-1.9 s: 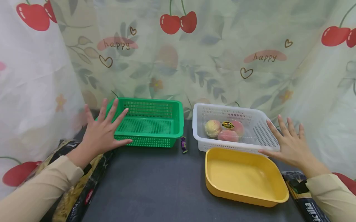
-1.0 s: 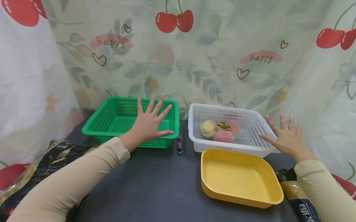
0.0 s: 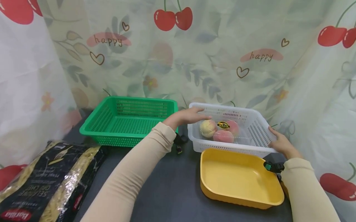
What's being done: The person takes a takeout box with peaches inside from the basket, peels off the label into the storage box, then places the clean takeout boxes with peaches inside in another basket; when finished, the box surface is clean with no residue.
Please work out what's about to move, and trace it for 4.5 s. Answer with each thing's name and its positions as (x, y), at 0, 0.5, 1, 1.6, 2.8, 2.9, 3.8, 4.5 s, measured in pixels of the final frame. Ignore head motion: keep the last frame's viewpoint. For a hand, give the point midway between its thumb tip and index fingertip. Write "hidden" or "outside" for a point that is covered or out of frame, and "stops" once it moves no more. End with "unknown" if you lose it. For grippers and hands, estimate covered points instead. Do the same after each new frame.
clear plastic takeout box of peaches: (224, 131) (224, 131) (224, 131) (225, 131) (229, 129) (230, 129) (234, 121) (222, 115)
black and gold sticker label: (224, 125) (224, 125) (224, 125) (224, 124) (228, 122) (229, 121) (233, 110) (219, 105)
left hand: (208, 113) (209, 117) (204, 120) (210, 124) (210, 122) (211, 121) (212, 111) (194, 106)

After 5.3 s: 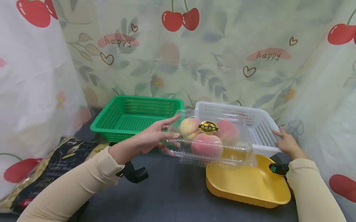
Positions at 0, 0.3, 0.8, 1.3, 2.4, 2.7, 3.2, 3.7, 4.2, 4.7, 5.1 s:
clear plastic takeout box of peaches: (209, 137) (199, 142) (187, 151) (178, 164) (170, 174) (171, 176) stops
black and gold sticker label: (208, 127) (198, 131) (187, 140) (178, 153) (170, 164) (171, 168) stops
left hand: (179, 123) (170, 128) (157, 139) (150, 150) (144, 161) stops
right hand: (272, 135) (272, 135) (271, 136) (271, 135) (272, 136) (271, 134) (262, 124) (240, 123) (211, 130) (177, 152) (168, 160)

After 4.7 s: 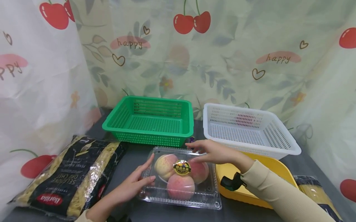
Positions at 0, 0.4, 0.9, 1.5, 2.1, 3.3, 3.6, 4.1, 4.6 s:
right hand: (188, 152) (179, 160) (179, 159) (180, 160) (182, 160) (187, 161) stops

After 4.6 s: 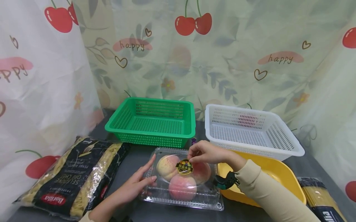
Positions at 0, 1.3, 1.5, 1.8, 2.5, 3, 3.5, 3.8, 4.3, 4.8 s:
black and gold sticker label: (185, 166) (208, 155) (214, 155) (223, 155) (240, 151) (245, 153) (249, 160) stops
right hand: (189, 161) (213, 152) (218, 152) (227, 151) (243, 148) (248, 150) (249, 152) stops

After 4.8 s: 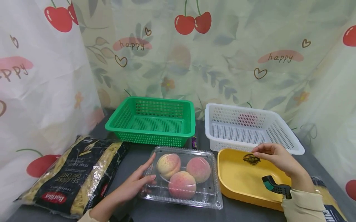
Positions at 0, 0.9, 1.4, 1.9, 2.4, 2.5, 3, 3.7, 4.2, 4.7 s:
clear plastic takeout box of peaches: (183, 176) (183, 176) (183, 176) (183, 176) (183, 176) (183, 176) (182, 176) (182, 177) (176, 180) (170, 184)
black and gold sticker label: (251, 159) (253, 158) (242, 173) stops
left hand: (156, 161) (156, 161) (156, 161) (157, 160) (161, 157) (162, 156) (164, 159) (162, 161) (156, 164) (148, 167)
right hand: (250, 151) (252, 150) (252, 150) (251, 147) (250, 146) (251, 146) (250, 146) (240, 138) (222, 128) (203, 120)

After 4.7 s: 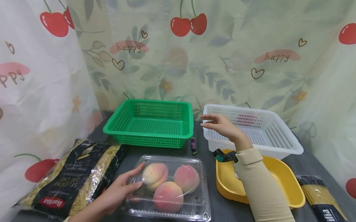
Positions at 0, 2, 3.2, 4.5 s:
clear plastic takeout box of peaches: (169, 186) (162, 107) (155, 114) hidden
left hand: (146, 170) (135, 96) (138, 99) unknown

